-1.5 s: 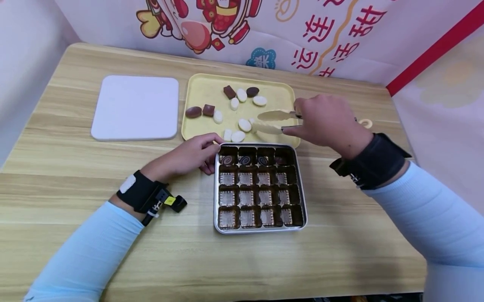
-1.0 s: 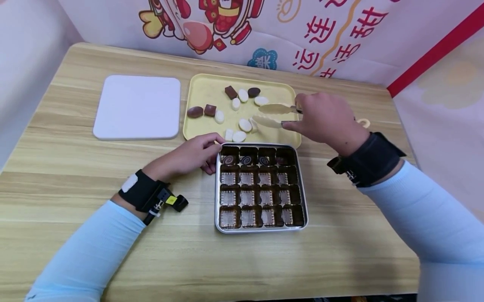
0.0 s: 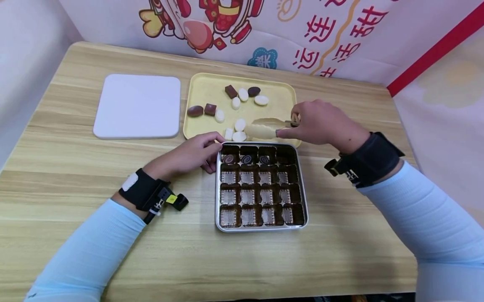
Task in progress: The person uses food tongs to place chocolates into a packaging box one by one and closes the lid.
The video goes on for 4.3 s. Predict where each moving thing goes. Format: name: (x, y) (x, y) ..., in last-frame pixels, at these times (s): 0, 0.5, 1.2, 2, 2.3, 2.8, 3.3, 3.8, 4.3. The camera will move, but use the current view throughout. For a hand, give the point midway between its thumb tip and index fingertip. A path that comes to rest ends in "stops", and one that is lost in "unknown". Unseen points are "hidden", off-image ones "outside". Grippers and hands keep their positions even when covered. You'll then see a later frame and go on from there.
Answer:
cream food tongs: (284, 128) (284, 129) (293, 122) (293, 124) (291, 124) (297, 136) (266, 169) (238, 172) (236, 172)
white rectangular chocolate: (249, 131) (248, 131) (267, 125) (264, 125) (264, 126) (250, 136) (229, 173) stops
right hand: (285, 132) (286, 132) (295, 128) (297, 130) (294, 130) (290, 138) (267, 174) (253, 164) (254, 161)

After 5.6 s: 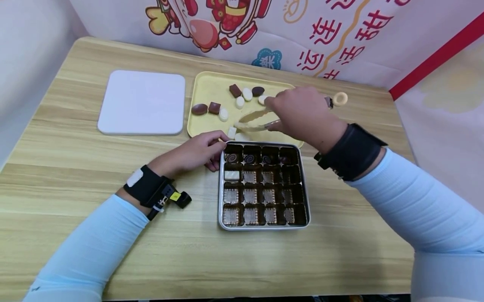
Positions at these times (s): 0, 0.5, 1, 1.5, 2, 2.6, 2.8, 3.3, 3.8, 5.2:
cream food tongs: (268, 119) (281, 121) (289, 118) (282, 122) (287, 123) (297, 167) (294, 167) (291, 171) (299, 152) (277, 104)
white oval chocolate: (241, 125) (248, 122) (252, 122) (252, 122) (253, 120) (254, 171) (253, 173) (252, 173) (251, 178) (251, 178)
right hand: (269, 123) (283, 122) (295, 122) (284, 127) (287, 129) (295, 169) (294, 171) (295, 178) (297, 156) (280, 111)

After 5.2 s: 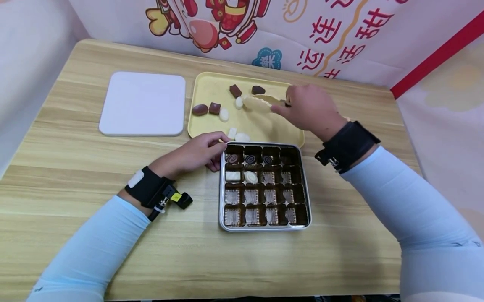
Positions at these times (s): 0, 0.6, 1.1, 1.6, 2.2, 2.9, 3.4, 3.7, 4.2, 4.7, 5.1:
cream food tongs: (277, 104) (290, 119) (286, 122) (287, 125) (326, 169) (313, 173) (306, 172) (313, 147) (296, 104) (296, 107) (300, 118)
white oval chocolate: (247, 99) (255, 120) (255, 120) (256, 120) (278, 154) (274, 177) (271, 181) stops
white oval chocolate: (266, 100) (266, 100) (266, 100) (266, 100) (266, 100) (266, 100) (266, 100) (266, 100) (266, 100) (265, 101) (269, 112)
right hand: (279, 111) (293, 123) (289, 126) (288, 130) (330, 177) (315, 181) (311, 178) (316, 152) (295, 109) (294, 113) (300, 121)

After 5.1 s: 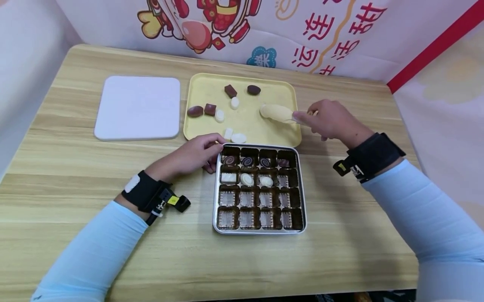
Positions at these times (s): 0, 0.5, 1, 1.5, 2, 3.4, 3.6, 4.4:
cream food tongs: (295, 116) (299, 111) (298, 116) (333, 168) (330, 188) (331, 185) (330, 183) (274, 114)
white oval chocolate: (264, 111) (266, 112) (268, 112) (286, 155) (285, 176) (283, 179) stops
right hand: (296, 119) (301, 118) (299, 124) (334, 173) (331, 193) (338, 193) (332, 188) (273, 122)

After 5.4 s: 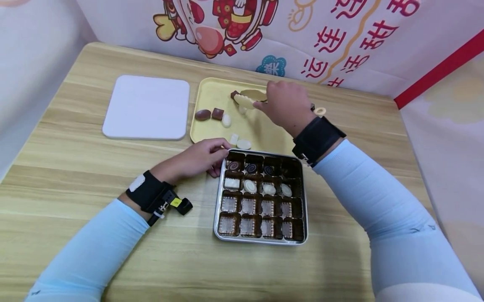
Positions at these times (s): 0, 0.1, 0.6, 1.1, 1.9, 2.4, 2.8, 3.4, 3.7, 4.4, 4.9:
cream food tongs: (261, 101) (263, 102) (303, 130) (314, 137) (310, 140) (316, 138) (317, 139) (315, 135) (313, 151) (278, 198) (243, 198)
brown rectangular chocolate: (235, 96) (235, 96) (269, 123) (277, 130) (277, 127) (283, 129) (284, 127) (283, 122) (265, 135) (233, 199) (234, 200)
right hand: (261, 106) (264, 107) (306, 136) (311, 143) (307, 144) (318, 145) (316, 144) (312, 136) (310, 152) (273, 198) (258, 192)

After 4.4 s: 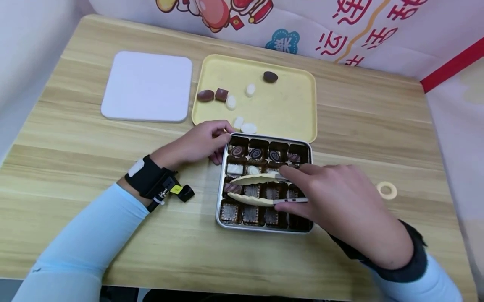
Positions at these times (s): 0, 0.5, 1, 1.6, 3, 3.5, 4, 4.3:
cream food tongs: (280, 190) (240, 189) (243, 189) (303, 86) (307, 113) (316, 116) (322, 109) (316, 114)
dark oval chocolate: (270, 77) (270, 77) (270, 77) (270, 77) (273, 102) (280, 104) stops
right hand: (274, 190) (257, 183) (257, 190) (297, 91) (306, 119) (318, 123) (318, 115) (312, 115)

